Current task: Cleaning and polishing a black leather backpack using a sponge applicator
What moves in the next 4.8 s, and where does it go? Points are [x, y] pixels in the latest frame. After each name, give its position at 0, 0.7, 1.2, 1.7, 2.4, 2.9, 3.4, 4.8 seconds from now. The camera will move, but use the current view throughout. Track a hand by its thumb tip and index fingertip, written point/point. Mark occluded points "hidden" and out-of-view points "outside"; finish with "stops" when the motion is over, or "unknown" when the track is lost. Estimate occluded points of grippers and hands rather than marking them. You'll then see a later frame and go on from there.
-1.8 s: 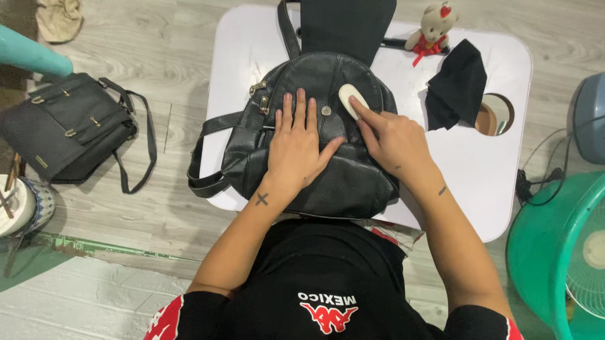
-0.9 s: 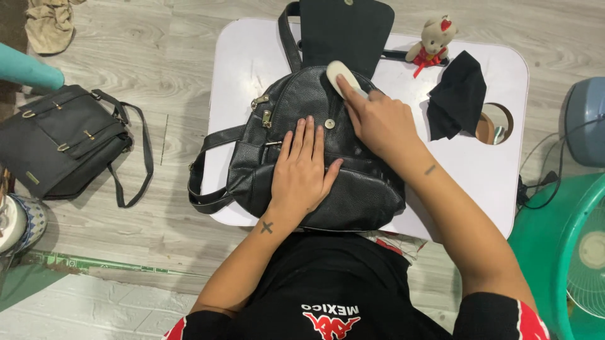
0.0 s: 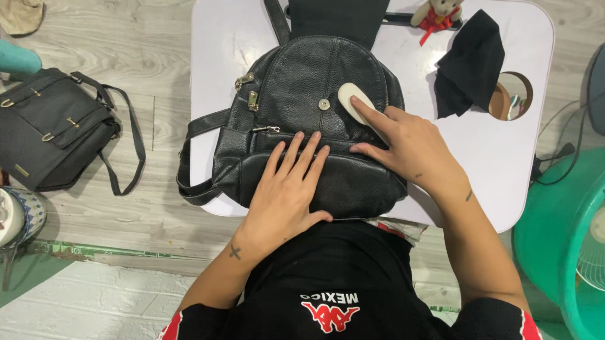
black leather backpack: [312, 128] [313, 133] [313, 131] [315, 128] [317, 130] [316, 129] [317, 128] [293, 131]
white applicator brush with grey handle: [361, 108] [360, 104] [360, 109] [337, 187] [347, 213] [356, 212] [362, 213] [395, 154]
left hand: [325, 222]/[326, 147] [314, 232]/[337, 238] [303, 229]/[329, 219] [301, 221]/[328, 209] [328, 193]/[314, 147] [314, 203]/[306, 159] [306, 191]/[302, 157] [246, 155]/[217, 119]
right hand: [358, 147]/[353, 99] [353, 148]/[352, 95] [357, 146]/[351, 98] [353, 196]/[338, 169] [362, 215]/[351, 195] [365, 208]/[361, 193] [367, 209]/[363, 193] [385, 163]/[402, 159]

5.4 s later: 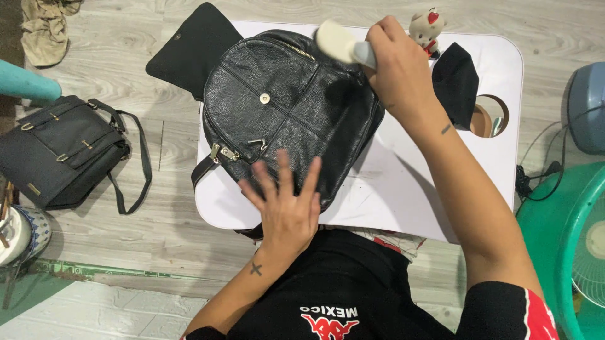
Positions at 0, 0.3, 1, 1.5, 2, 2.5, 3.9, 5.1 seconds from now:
white applicator brush with grey handle: [349, 48] [346, 110] [336, 121] [331, 121] [343, 120] [316, 151] [316, 121] [328, 124]
left hand: [319, 196]/[317, 161] [341, 204]/[344, 173] [338, 194]/[348, 170] [338, 195]/[348, 172] [335, 194]/[347, 170] [335, 196]/[346, 177] [337, 195]/[346, 175] [338, 192]/[347, 173]
right hand: [366, 60]/[373, 45] [362, 120]/[372, 106] [339, 143]/[327, 116] [335, 150]/[328, 132] [357, 152]/[342, 122] [336, 172]/[321, 158] [332, 145]/[312, 128] [346, 162]/[324, 135]

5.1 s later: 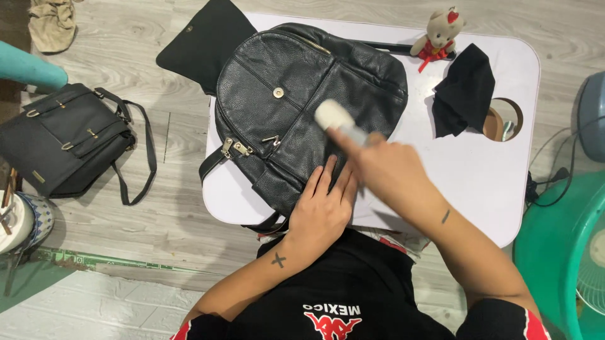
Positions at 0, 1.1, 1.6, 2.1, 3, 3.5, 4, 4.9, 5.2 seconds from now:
white applicator brush with grey handle: [339, 122] [364, 108] [341, 128] [342, 126] [329, 129] [333, 104] [321, 106] [292, 160] [320, 103]
left hand: [348, 191]/[357, 172] [345, 194]/[357, 171] [346, 191]/[358, 171] [344, 192]/[356, 173] [343, 194]/[351, 180] [344, 193]/[356, 172] [345, 192]/[350, 179] [343, 198]/[344, 188] [346, 193]/[354, 176]
right hand: [356, 161]/[335, 133] [373, 141]/[358, 118] [353, 160]/[337, 136] [353, 155]/[337, 138] [338, 157]/[325, 141] [346, 130]/[339, 120] [329, 138]/[314, 119] [313, 175]/[296, 167] [328, 133]/[314, 111]

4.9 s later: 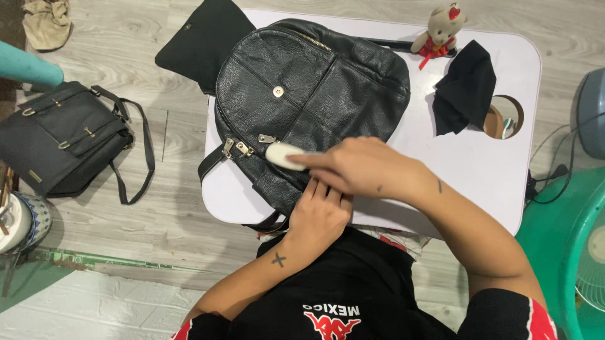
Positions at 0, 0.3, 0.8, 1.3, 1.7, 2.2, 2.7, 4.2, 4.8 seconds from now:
white applicator brush with grey handle: [294, 158] [322, 99] [300, 142] [301, 140] [305, 132] [341, 76] [344, 74] [371, 100] [379, 152]
left hand: [345, 196]/[347, 185] [349, 190]/[357, 173] [345, 196]/[347, 188] [347, 191]/[351, 181] [349, 191]/[352, 179] [349, 191]/[358, 170] stops
right hand: [316, 173]/[298, 165] [331, 130]/[316, 108] [317, 167]/[309, 158] [320, 158]/[305, 144] [325, 151]/[318, 138] [352, 102]/[346, 72] [352, 99]/[345, 67] [386, 129]/[376, 100] [393, 179]/[384, 153]

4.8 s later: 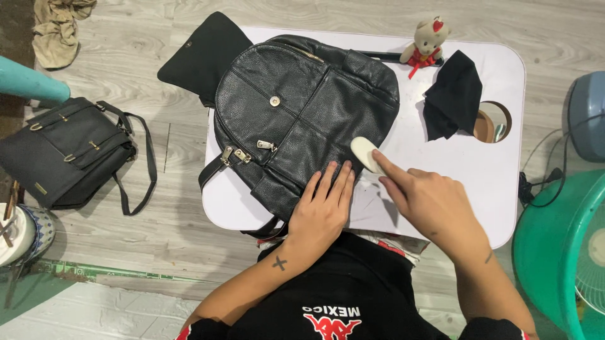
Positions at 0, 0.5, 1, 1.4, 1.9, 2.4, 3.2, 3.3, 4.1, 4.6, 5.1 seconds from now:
white applicator brush with grey handle: [371, 157] [345, 148] [342, 122] [344, 104] [325, 108] [335, 85] [293, 152] [313, 113] [338, 112] [337, 119] [337, 118]
left hand: [340, 195]/[353, 173] [341, 195]/[352, 173] [339, 196]/[351, 175] [341, 195]/[351, 175] [342, 193]/[351, 174] [342, 193]/[351, 173] [341, 198]/[343, 190] [343, 194]/[351, 176] [343, 195]/[354, 174] [313, 236]/[298, 245] [323, 225]/[309, 233]
right hand: [384, 182]/[375, 158] [361, 175]/[350, 154] [350, 149]/[346, 132] [352, 129]/[352, 112] [337, 134]/[330, 113] [342, 110]/[340, 84] [309, 170]/[297, 153] [327, 134]/[319, 113] [348, 139]/[341, 111] stops

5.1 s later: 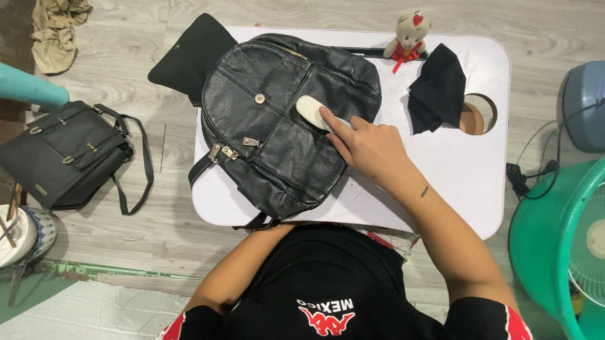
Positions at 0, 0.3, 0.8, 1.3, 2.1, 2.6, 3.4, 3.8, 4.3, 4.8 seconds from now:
white applicator brush with grey handle: [320, 115] [320, 115] [319, 114] [319, 115] [377, 120] [366, 116] [351, 149] [362, 115] [338, 140] [338, 132]
left hand: [312, 221]/[300, 230] [288, 196]/[282, 203] [322, 222]/[313, 228] [334, 273]/[344, 262] [326, 189]/[336, 167] [323, 188]/[335, 168] [325, 184]/[319, 156] [313, 177]/[315, 154] [300, 170]/[303, 154] [307, 174]/[310, 151]
right hand: [332, 136]/[321, 110] [333, 136]/[321, 110] [333, 136]/[320, 110] [330, 139]/[323, 110] [383, 155]/[369, 129] [376, 136]/[357, 115] [355, 177]/[339, 150] [367, 142]/[354, 114] [346, 165]/[333, 145] [348, 161]/[334, 145]

